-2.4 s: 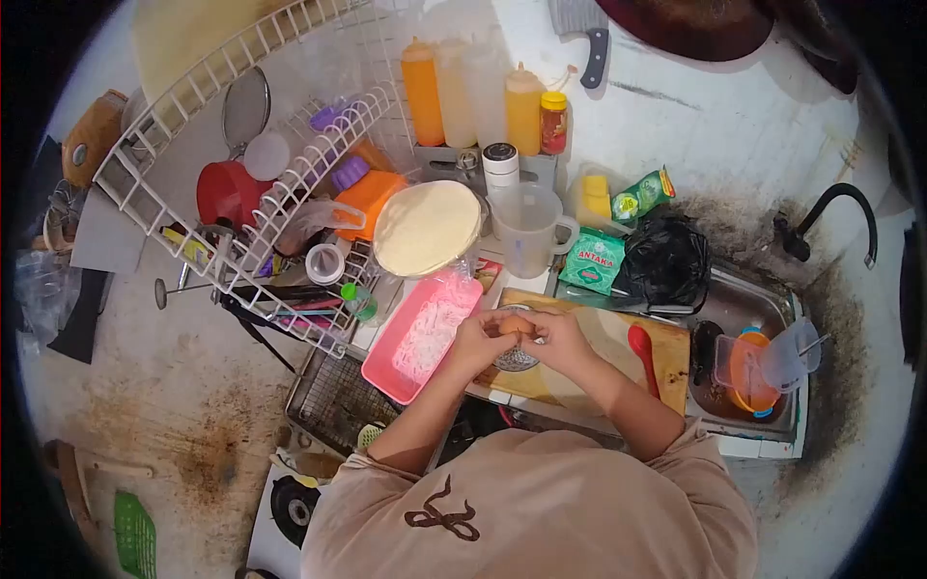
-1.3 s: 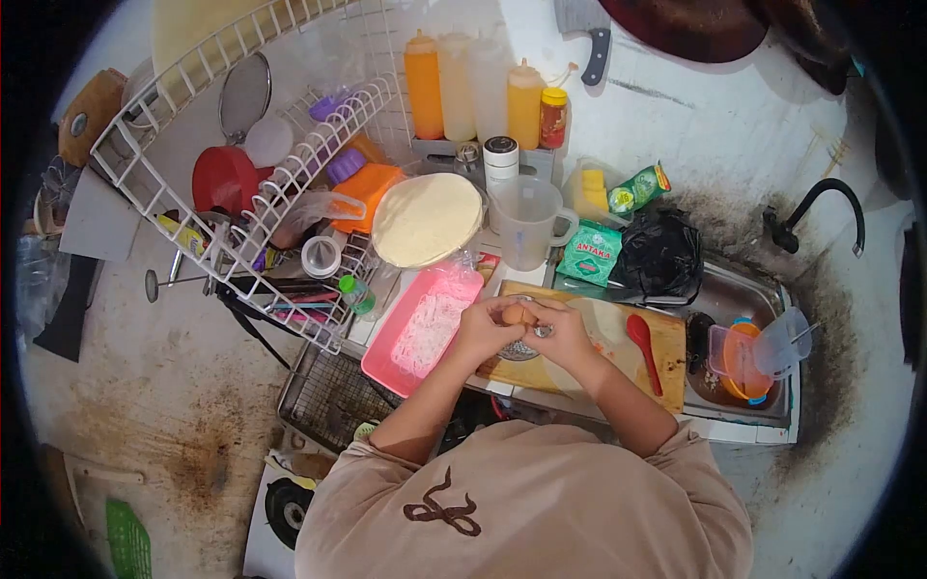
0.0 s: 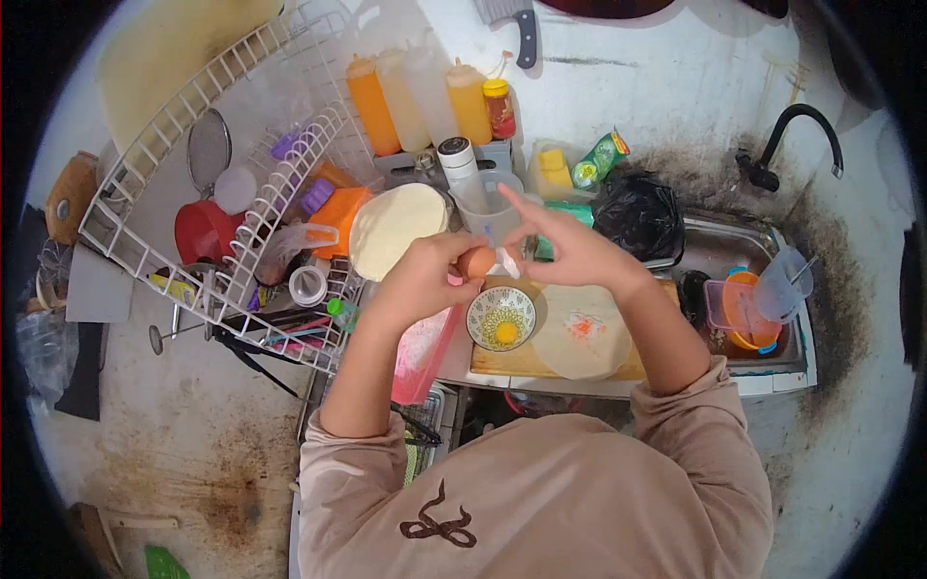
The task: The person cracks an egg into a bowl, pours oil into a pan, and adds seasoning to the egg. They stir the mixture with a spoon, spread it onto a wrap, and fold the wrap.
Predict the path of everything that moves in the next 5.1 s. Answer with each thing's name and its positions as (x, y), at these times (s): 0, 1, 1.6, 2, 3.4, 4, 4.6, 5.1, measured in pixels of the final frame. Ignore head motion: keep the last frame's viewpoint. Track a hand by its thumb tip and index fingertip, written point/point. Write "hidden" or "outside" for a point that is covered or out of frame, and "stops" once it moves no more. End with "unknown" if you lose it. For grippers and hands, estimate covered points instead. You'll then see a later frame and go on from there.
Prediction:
brown egg (shell): (482, 262) (488, 291) (483, 291) (570, 278) (648, 219) stops
pink rectangular plastic tray: (419, 352) (419, 352) (419, 352) (419, 352) (419, 352) (419, 352) (419, 352) (411, 330)
left hand: (476, 286)/(484, 245) (495, 306)/(484, 272) (490, 315)/(455, 287) (556, 332)/(510, 278) (660, 274)/(655, 239) (684, 229)/(657, 197) (722, 302)/(739, 276) (435, 367)/(388, 328)
right hand: (528, 267)/(505, 185) (522, 299)/(529, 265) (488, 310)/(495, 247) (563, 295)/(583, 239) (671, 255)/(671, 262) (673, 250)/(674, 254) (673, 256)/(676, 242) (552, 248)/(539, 235)

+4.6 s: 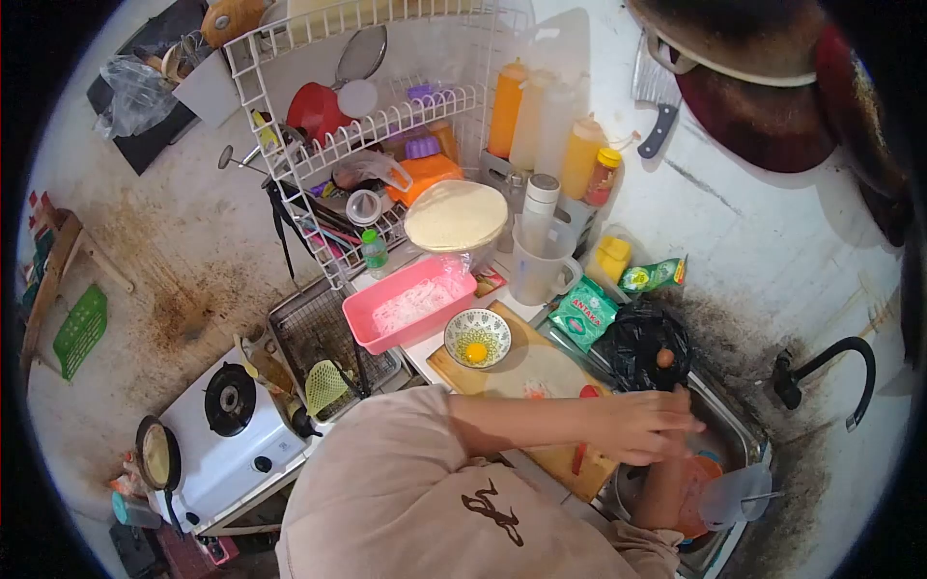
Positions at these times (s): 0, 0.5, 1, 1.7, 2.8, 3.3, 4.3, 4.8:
small plastic oil bottle with green label: (375, 252) (375, 252) (375, 252) (375, 244) (435, 254) (633, 352) (656, 376) (520, 404)
green bottle cap: (369, 236) (369, 236) (369, 236) (369, 231) (425, 247) (616, 324) (648, 353) (494, 395)
pink rectangular plastic tray: (410, 304) (412, 298) (409, 289) (401, 286) stops
left hand: (653, 459)/(684, 447) (402, 334)/(392, 279) (391, 316)/(385, 263) (379, 252)/(360, 222) (437, 259)/(416, 237) (621, 327)/(608, 307) (651, 370)/(673, 343) (475, 415)/(503, 376)
right hand: (663, 402)/(675, 393) (555, 312)/(554, 296) (491, 283)/(488, 282) (474, 288)/(477, 276) (671, 403)/(683, 389) (666, 408)/(680, 397) (650, 399)/(682, 366) (530, 440)/(513, 392)

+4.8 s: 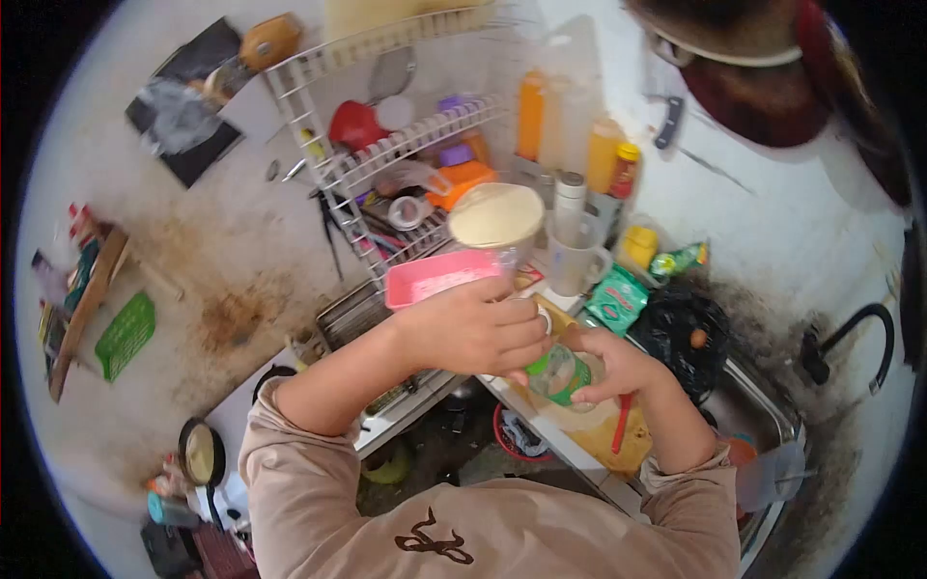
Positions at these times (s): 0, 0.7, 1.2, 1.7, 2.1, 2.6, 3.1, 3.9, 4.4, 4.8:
small plastic oil bottle with green label: (559, 375) (248, 466) (217, 499) (218, 445) (190, 435) (179, 444) (167, 442) (197, 434) stops
green bottle cap: (536, 362) (205, 470) (196, 505) (195, 449) (174, 447) (151, 504) (161, 520) (165, 522) stops
left hand: (520, 375)/(542, 337) (200, 477)/(189, 461) (172, 481)/(182, 496) (198, 459)/(184, 440) (175, 453)/(168, 447) (151, 505)/(154, 507) (162, 522)/(166, 523) (166, 524)/(170, 525) stops
right hand: (569, 402)/(553, 360) (255, 487)/(239, 457) (234, 508)/(218, 495) (233, 459)/(212, 438) (199, 447)/(179, 425) (181, 439)/(171, 437) (163, 437)/(160, 437) (193, 430)/(190, 430) stops

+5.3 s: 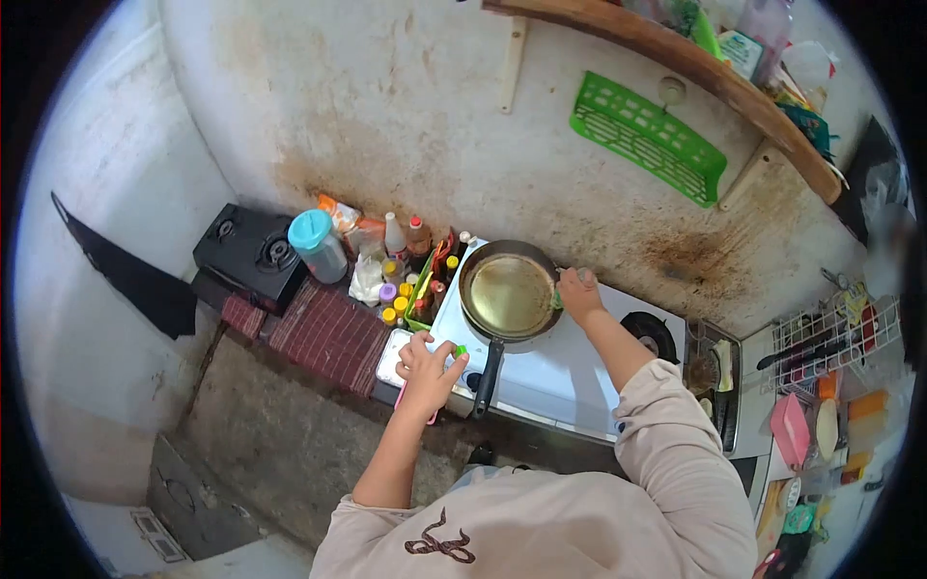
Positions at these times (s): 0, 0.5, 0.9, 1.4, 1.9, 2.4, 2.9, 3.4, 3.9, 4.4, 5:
small plastic oil bottle with green label: (569, 291) (573, 331) (718, 451) (752, 565) (765, 551) (783, 571) (786, 554) stops
green bottle cap: (461, 352) (534, 330) (726, 434) (774, 557) (793, 536) (801, 556) (798, 546) stops
red Royco seasoning sachet: hidden hidden hidden hidden (797, 464) (797, 464) (797, 464) (797, 464) (797, 464) (805, 473) (816, 485)
red Royco seasoning sachet: hidden hidden hidden hidden (797, 464) (797, 464) (797, 464) (797, 464) (797, 464) (805, 473) (816, 485)
left hand: (466, 360)/(456, 356) (541, 347)/(528, 326) (724, 452)/(734, 433) (773, 552)/(783, 560) (794, 527)/(798, 541) (792, 500)/(805, 488) (790, 520)/(798, 511) (800, 504)/(809, 496) (814, 457)/(818, 448) (796, 451)/(804, 444) (792, 453)/(797, 453)
right hand: (568, 291)/(566, 283) (569, 359)/(583, 322) (704, 478)/(728, 442) outside/(760, 563) (773, 562)/(776, 549) (783, 572)/(790, 574) (789, 556)/(799, 554) outside (793, 576)/(799, 569) (791, 468)/(792, 466) (795, 476)/(796, 469)

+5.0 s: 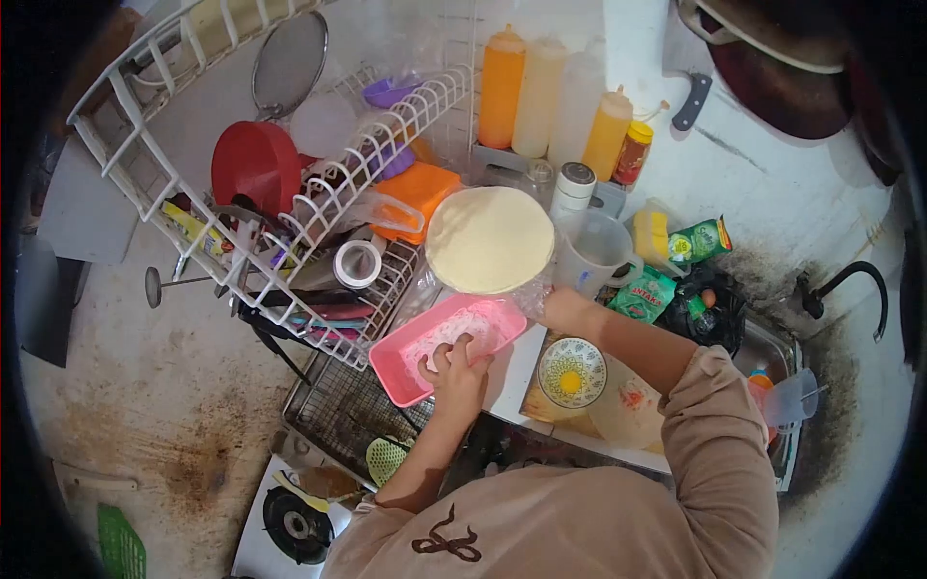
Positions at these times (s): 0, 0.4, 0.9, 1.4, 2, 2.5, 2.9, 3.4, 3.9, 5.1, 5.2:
red Royco seasoning sachet: (590, 304) (619, 308) (666, 413) (685, 437) (676, 429) (685, 406) (691, 415) (682, 410) (698, 422) (707, 449) (709, 453)
red Royco seasoning sachet: (590, 304) (619, 308) (660, 413) (679, 437) (632, 433) (664, 416) (684, 417) (676, 414) (691, 424) (673, 455) (667, 454)
left hand: (482, 374)/(488, 359) (541, 397)/(540, 365) (674, 450)/(686, 384) (676, 474)/(700, 414) (656, 454)/(649, 403) (686, 437)/(667, 381) (686, 427)/(685, 383) (671, 420)/(668, 410) (670, 438)/(659, 429) (679, 426)/(677, 424) (678, 424)/(674, 424)
right hand: (548, 324)/(537, 312) (635, 339)/(637, 341) (668, 412)/(655, 392) (693, 431)/(695, 399) (670, 420)/(676, 393) (652, 454)/(662, 424) (686, 418)/(677, 407) (681, 420)/(669, 410) (707, 427)/(724, 385) (709, 445)/(708, 437) (708, 451)/(707, 444)

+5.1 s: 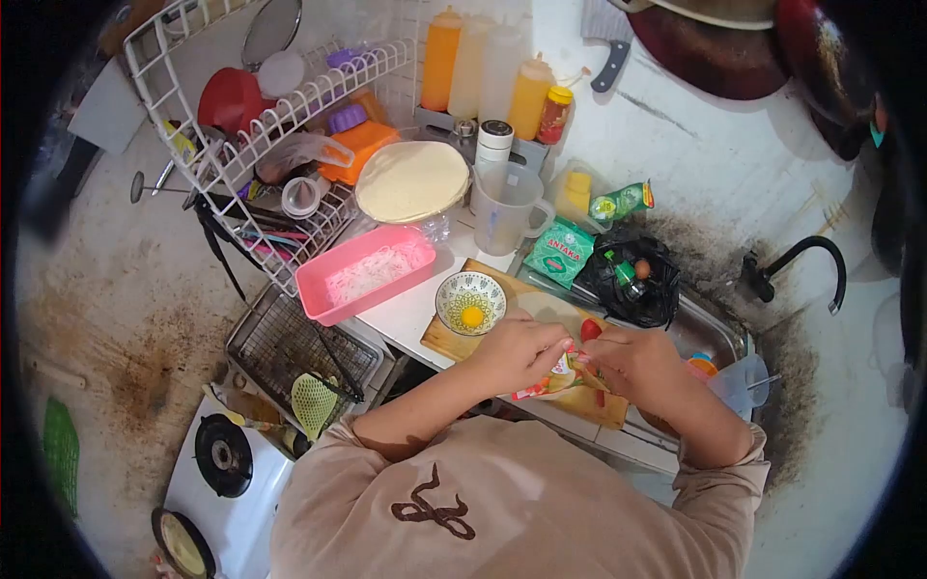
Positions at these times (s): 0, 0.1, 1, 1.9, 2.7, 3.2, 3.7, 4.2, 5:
red Royco seasoning sachet: (589, 371) (590, 373) (607, 380) (645, 369) (624, 369) (589, 347) (536, 302) (516, 294) (502, 277)
red Royco seasoning sachet: (550, 376) (545, 374) (541, 370) (402, 205) (458, 235) (469, 251) stops
left hand: (560, 347)/(559, 346) (560, 345)/(556, 345) (546, 324)/(537, 328) (382, 178)/(376, 180) (461, 224)/(455, 221) (562, 359)/(572, 338) (539, 332)/(541, 322) (486, 287)/(486, 264) (471, 287)/(482, 278)
right hand: (592, 368)/(591, 359) (591, 374)/(588, 364) (615, 352)/(608, 338) (646, 351)/(645, 340) (624, 356)/(624, 345) (572, 328)/(573, 300) (551, 339)/(558, 305) (524, 302)/(518, 291) (508, 284)/(511, 270)

